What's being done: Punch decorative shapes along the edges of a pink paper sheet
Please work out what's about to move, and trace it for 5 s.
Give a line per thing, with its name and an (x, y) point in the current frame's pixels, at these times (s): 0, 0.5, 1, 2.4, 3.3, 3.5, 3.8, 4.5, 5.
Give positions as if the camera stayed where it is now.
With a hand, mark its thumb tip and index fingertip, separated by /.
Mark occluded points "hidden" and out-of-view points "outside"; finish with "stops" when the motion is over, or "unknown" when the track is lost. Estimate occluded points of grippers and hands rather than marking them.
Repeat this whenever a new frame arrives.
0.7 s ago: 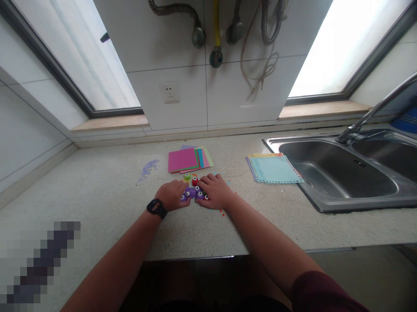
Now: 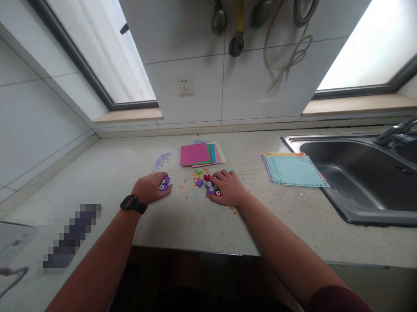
bunch of purple and red craft punches: (164, 183) (139, 200) (135, 203) (123, 204) stops
bunch of purple craft punches: (206, 185) (206, 185) (206, 185) (206, 185) (200, 185) (199, 185) (195, 182) (195, 186) (193, 188)
bunch of green and red craft punches: (216, 190) (216, 190) (215, 190) (216, 184) (209, 184) (209, 183) (210, 183) (211, 182) (213, 177)
left hand: (170, 185)/(167, 179) (144, 202)/(143, 192) (142, 212)/(135, 189) (167, 204)/(165, 186) (205, 190)/(202, 185) (205, 187)/(202, 184) (202, 183)/(200, 182) (201, 185)/(199, 186) (200, 185)/(199, 186)
right hand: (208, 197)/(209, 181) (208, 198)/(208, 182) (207, 195)/(207, 180) (215, 190)/(214, 170) (207, 190)/(208, 181) (207, 188)/(208, 178) (209, 189)/(209, 180) (211, 186)/(210, 176) (212, 183)/(213, 176)

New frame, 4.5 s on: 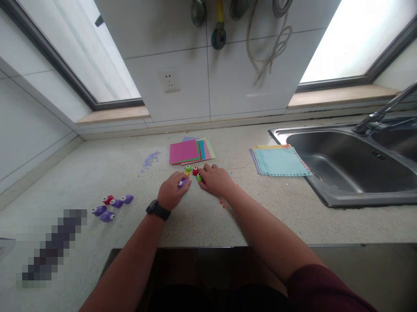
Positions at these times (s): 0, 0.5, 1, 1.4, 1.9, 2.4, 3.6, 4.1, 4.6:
bunch of purple craft punches: (183, 183) (182, 185) (184, 187) (196, 188) (273, 205) (281, 205) (277, 197) stops
bunch of green and red craft punches: (201, 178) (202, 173) (214, 167) (248, 161) (289, 194) (302, 204) (298, 203) stops
pair of green and red craft punches: (192, 171) (192, 171) (192, 171) (192, 171) (192, 171) (192, 171) hidden (151, 184) (119, 216)
left hand: (189, 181)/(188, 182) (189, 182)/(188, 183) (191, 184)/(190, 187) (204, 184)/(202, 188) (279, 211)/(273, 202) (294, 214)/(284, 184) (201, 166)/(197, 161) (160, 184)/(153, 188) (125, 214)/(123, 211)
right hand: (201, 182)/(199, 172) (201, 178)/(202, 172) (210, 171)/(214, 167) (246, 154)/(251, 157) (283, 198)/(287, 191) (320, 193)/(303, 181) unknown

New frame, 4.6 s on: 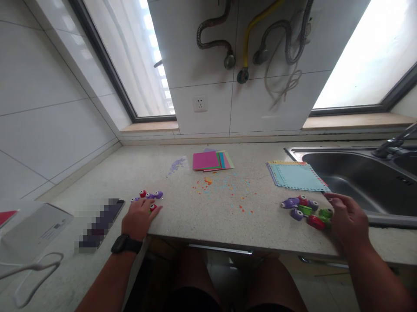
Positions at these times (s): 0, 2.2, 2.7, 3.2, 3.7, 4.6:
pink paper sheet: (205, 160) hidden (214, 146) (213, 150) (214, 144) (214, 154)
stack of colored paper: (219, 161) hidden (216, 149) (215, 151) (215, 142) (214, 155)

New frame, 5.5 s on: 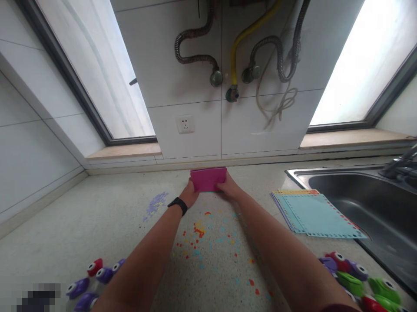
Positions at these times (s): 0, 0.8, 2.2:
pink paper sheet: (208, 179) (211, 182) (310, 299)
stack of colored paper: (208, 182) (205, 193) (206, 186)
left hand: (201, 191)/(198, 178) (203, 191)/(202, 191) unknown
right hand: (215, 185)/(215, 172) (217, 177)/(217, 175) (341, 304)/(333, 301)

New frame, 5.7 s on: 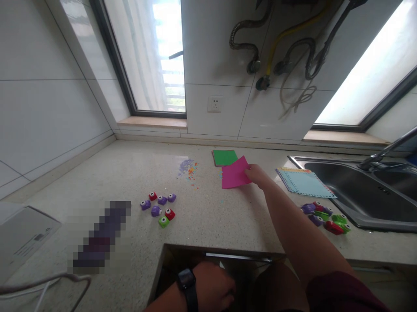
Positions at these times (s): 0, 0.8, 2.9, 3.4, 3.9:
pink paper sheet: (235, 173) hidden (214, 166) (211, 172) (207, 166)

